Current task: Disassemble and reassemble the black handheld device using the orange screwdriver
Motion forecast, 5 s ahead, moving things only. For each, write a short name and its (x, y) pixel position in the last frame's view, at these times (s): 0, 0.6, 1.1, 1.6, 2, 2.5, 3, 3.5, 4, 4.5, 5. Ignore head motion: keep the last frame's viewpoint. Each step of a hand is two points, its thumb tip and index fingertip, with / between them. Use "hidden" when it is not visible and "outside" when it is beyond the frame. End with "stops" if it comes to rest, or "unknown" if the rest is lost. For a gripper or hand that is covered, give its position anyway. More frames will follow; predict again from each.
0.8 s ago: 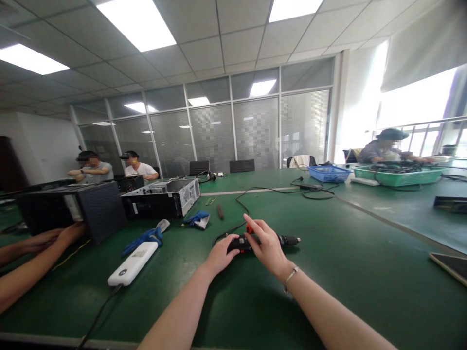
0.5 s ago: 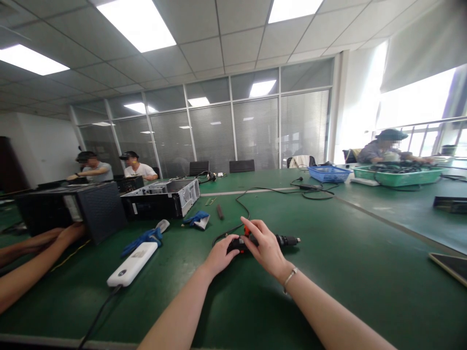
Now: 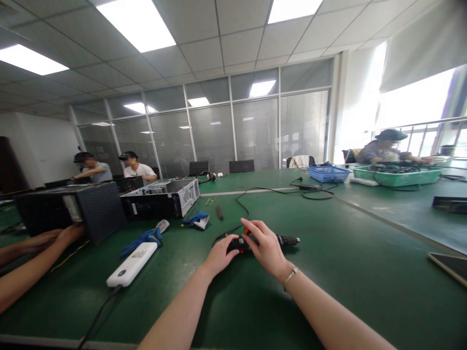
orange and black screwdriver: (247, 234) (247, 234) (247, 233) (248, 233) (248, 233) (254, 227) (253, 228) (253, 228) (252, 226) (252, 232) (251, 227)
right hand: (249, 236)/(242, 219) (250, 237)/(243, 217) (249, 237)/(242, 217) (249, 236)/(243, 218) (249, 236)/(243, 219) (255, 230)/(252, 214) (255, 230)/(251, 213) (255, 230)/(251, 213) (253, 232)/(254, 213) (250, 233)/(248, 215) (254, 231)/(250, 214)

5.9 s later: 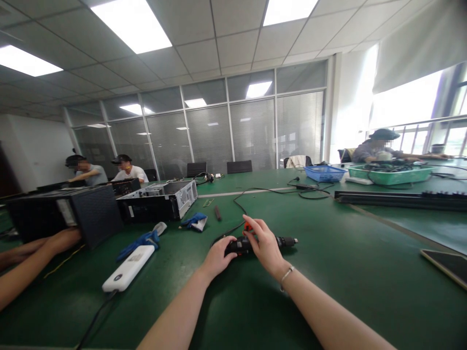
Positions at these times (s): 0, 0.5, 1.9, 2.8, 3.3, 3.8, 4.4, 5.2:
right hand: (251, 232)/(244, 216) (251, 232)/(245, 215) (252, 231)/(248, 213) (251, 231)/(256, 211) (253, 230)/(257, 210) (249, 233)/(247, 216) (249, 237)/(245, 217) (244, 238)/(243, 218)

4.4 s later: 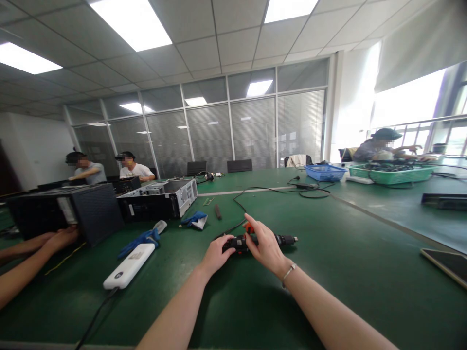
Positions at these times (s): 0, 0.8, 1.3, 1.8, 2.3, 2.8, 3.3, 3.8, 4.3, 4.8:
orange and black screwdriver: (250, 231) (250, 235) (248, 234) (246, 234) (248, 231) (252, 231) (239, 272) (248, 275) stops
right hand: (250, 236)/(245, 216) (245, 237)/(243, 216) (247, 237)/(241, 220) (247, 238)/(242, 218) (249, 236)/(245, 215) (249, 236)/(250, 215) (237, 282)/(226, 261) (251, 245)/(249, 236) (258, 247)/(255, 236) (259, 248)/(257, 239)

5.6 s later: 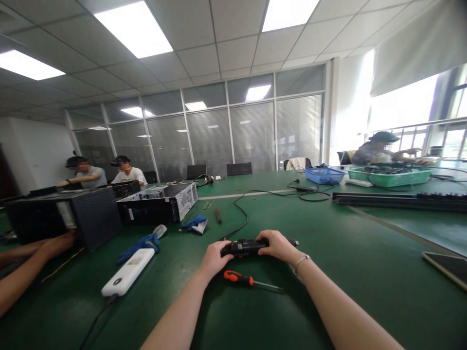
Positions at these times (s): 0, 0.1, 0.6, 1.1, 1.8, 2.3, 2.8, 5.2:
black corded handheld device: (258, 246) (258, 245) (259, 245) (259, 244) (259, 244) (259, 243) (260, 242) (377, 234)
left hand: (232, 256)/(233, 243) (232, 256)/(233, 244) (230, 255)/(232, 247) (230, 253)/(232, 246) (229, 253)/(233, 244) (229, 253)/(233, 243) (229, 253)/(232, 243) (230, 254)/(233, 253)
right hand: (260, 252)/(258, 243) (260, 252)/(258, 242) (262, 252)/(260, 242) (262, 251)/(262, 242) (264, 251)/(262, 242) (263, 250)/(262, 241) (263, 248)/(262, 240) (377, 235)/(385, 240)

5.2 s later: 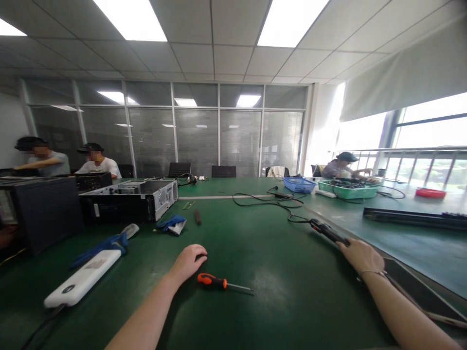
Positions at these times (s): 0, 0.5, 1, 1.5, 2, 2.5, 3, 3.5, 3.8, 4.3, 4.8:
right hand: (337, 240)/(343, 245) (337, 238)/(345, 246) (338, 240)/(340, 241) (337, 243)/(336, 239) (334, 243)/(339, 242) (338, 238)/(343, 241) (319, 241)/(321, 238) (321, 245)/(321, 241) (322, 244)/(320, 238) (321, 246)/(315, 237) (325, 245)/(324, 240)

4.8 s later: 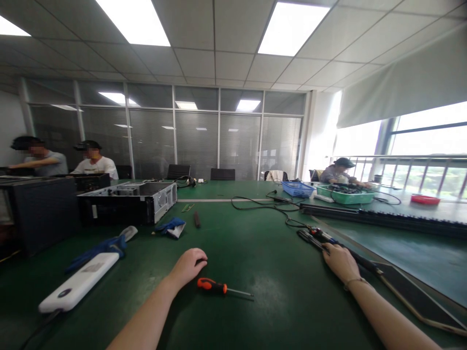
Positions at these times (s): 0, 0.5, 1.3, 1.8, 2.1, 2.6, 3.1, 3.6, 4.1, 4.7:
black corded handheld device: (339, 247) (339, 247) (339, 247) (339, 247) (339, 247) (339, 248) (310, 241) (304, 241) (302, 240) (250, 245)
black plastic casing half: (317, 243) (307, 243) (255, 242) (229, 259) (228, 263) (228, 263) (227, 263) (227, 263) (228, 266) (230, 268)
left hand: (206, 262)/(209, 262) (206, 262)/(209, 262) (207, 262)/(210, 257) (210, 266)/(211, 247) (212, 271)/(213, 260) (213, 273)/(213, 262) (212, 274)/(212, 261) (212, 274)/(214, 260) (213, 275)/(215, 261) (213, 279)/(215, 262)
right hand: (324, 250)/(322, 245) (320, 251)/(315, 239) (273, 248)/(265, 239) (253, 261)/(244, 253) (252, 261)/(248, 255) (342, 250)/(343, 252) (310, 245)/(312, 239) (306, 246)/(312, 242) (304, 245)/(308, 242) (260, 250)/(257, 239)

